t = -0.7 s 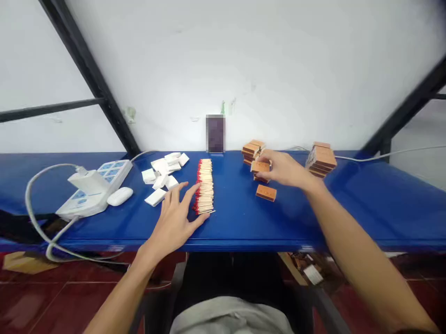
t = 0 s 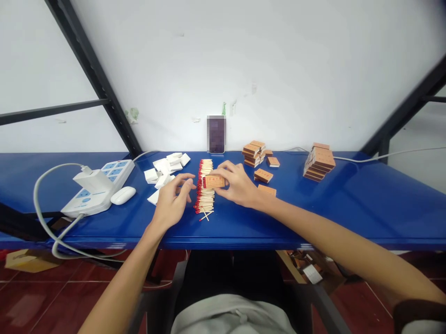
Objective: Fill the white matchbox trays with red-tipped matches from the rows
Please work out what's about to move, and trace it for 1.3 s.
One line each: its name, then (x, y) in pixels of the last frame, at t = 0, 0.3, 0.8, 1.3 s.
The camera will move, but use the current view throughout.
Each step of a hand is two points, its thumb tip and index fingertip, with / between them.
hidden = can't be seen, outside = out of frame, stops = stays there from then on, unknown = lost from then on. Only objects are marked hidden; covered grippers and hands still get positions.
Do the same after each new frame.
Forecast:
left hand: (193, 179)/(195, 178) (202, 177)/(203, 188) (200, 187)/(204, 182) (200, 193)/(207, 186)
right hand: (214, 187)/(209, 175) (214, 186)/(206, 180) (210, 187)/(216, 182) (215, 199)/(218, 188)

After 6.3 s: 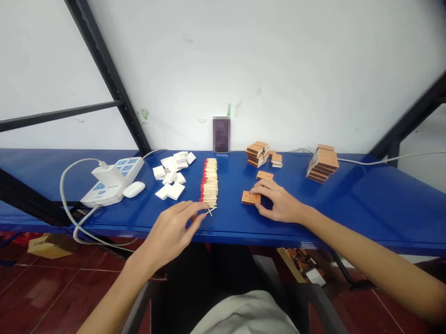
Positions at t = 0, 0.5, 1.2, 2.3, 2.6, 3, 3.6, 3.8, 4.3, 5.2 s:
orange matchbox: (251, 198) (249, 200) (228, 205) (223, 195) (220, 197) (208, 196) (209, 194) (212, 194) (211, 202) (249, 165)
left hand: (204, 224)/(207, 213) (208, 208)/(208, 213) (207, 209)/(192, 213) (205, 212)/(192, 215) (200, 199)/(195, 205) (198, 191)/(202, 197) (201, 195)/(203, 195) (203, 202)/(205, 196) (201, 209)/(205, 201) (200, 208)/(204, 199)
right hand: (258, 204)/(248, 194) (256, 206)/(247, 198) (234, 212)/(226, 204) (230, 202)/(224, 194) (227, 203)/(219, 199) (218, 201)/(208, 201) (219, 194)/(223, 193) (218, 203)/(219, 193) (217, 209)/(213, 200) (257, 172)/(253, 166)

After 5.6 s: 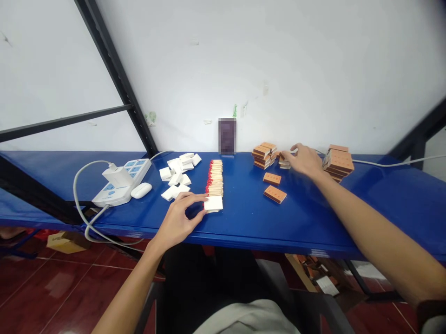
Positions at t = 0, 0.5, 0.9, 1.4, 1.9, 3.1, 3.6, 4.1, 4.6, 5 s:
orange matchbox: (275, 194) (275, 194) (275, 194) (275, 194) (275, 193) (237, 178) (231, 179) (227, 186) (222, 198) (217, 191)
white matchbox tray: (213, 203) (214, 202) (213, 203) (187, 189) (177, 192) stops
white matchbox tray: hidden hidden hidden hidden hidden (232, 182) (225, 181) (217, 180) hidden hidden
left hand: (204, 210)/(209, 201) (206, 209)/(209, 200) (205, 209)/(209, 201) (188, 196)/(187, 186) (191, 199)/(192, 188) unknown
right hand: (284, 152)/(290, 151) (264, 175)/(262, 175) (227, 228)/(214, 217) (229, 226)/(215, 219) (273, 196)/(275, 183) (239, 171)/(247, 170) (234, 176)/(231, 176) (229, 183)/(234, 186) (226, 197)/(220, 184) (224, 197)/(225, 184)

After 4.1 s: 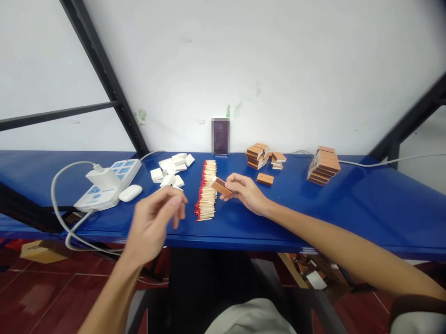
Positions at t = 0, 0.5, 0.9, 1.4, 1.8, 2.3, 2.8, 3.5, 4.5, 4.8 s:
orange matchbox: (222, 187) (216, 199) (212, 193) (207, 184) (208, 179) (212, 188) (210, 191) (217, 195) (277, 152) (277, 152)
white matchbox tray: (211, 182) hidden hidden hidden hidden (204, 190) (203, 191) (204, 195) (207, 190) (197, 181)
right hand: (224, 184)/(229, 187) (221, 199)/(215, 185) (219, 199)/(219, 185) (212, 188)/(215, 181) (213, 178)/(215, 170) (213, 196)/(219, 188) (213, 199)/(215, 194) (221, 203)/(223, 198) (282, 148)/(284, 147) (265, 162)/(265, 166)

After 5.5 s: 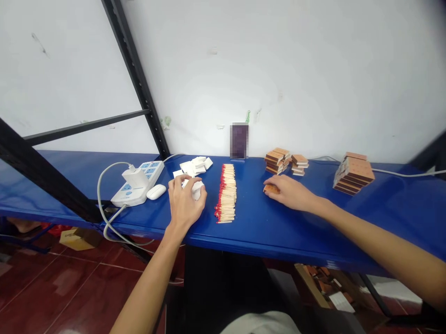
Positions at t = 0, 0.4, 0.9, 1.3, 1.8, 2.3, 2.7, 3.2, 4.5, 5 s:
orange matchbox: (270, 189) (245, 168) (246, 162) (251, 161) (250, 162) (249, 162) (248, 164) (259, 153) (301, 153) (301, 153)
orange matchbox: hidden hidden hidden hidden hidden hidden hidden hidden (360, 165) (353, 173)
stack of orange matchboxes: (354, 176) (354, 176) (354, 176) (354, 176) (354, 176) (354, 176) (354, 176) (354, 176) (354, 176) (345, 182)
white matchbox tray: (196, 188) (198, 200) hidden hidden hidden hidden hidden hidden hidden hidden
left hand: (202, 186)/(202, 180) (234, 154)/(231, 155) unknown
right hand: (266, 193)/(263, 186) (241, 172)/(239, 167) (245, 168)/(241, 160) (250, 168)/(245, 158) (247, 166)/(244, 163) (249, 167)/(245, 167) (250, 167)/(246, 167) (258, 157)/(251, 146) (349, 187)/(372, 169) (342, 190)/(350, 174)

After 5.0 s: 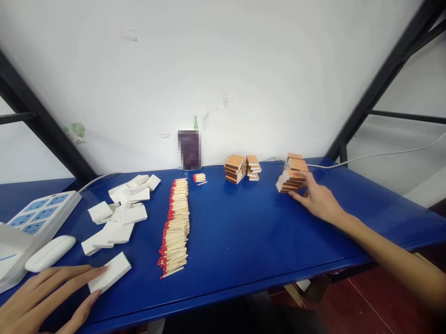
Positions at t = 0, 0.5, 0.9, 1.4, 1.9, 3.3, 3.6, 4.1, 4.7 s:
orange matchbox: (295, 174) (271, 182) (258, 176) (211, 185) (209, 175) (207, 174) (206, 174) (205, 178) (207, 180)
stack of orange matchboxes: (291, 184) (267, 193) (263, 192) stops
right hand: (290, 192)/(293, 175) (273, 195)/(270, 185) (259, 185)/(256, 176) (212, 190)/(208, 182) (211, 182)/(209, 175) (208, 179)/(202, 168) (207, 179)/(199, 174) (206, 184)/(200, 178) (208, 185)/(203, 179)

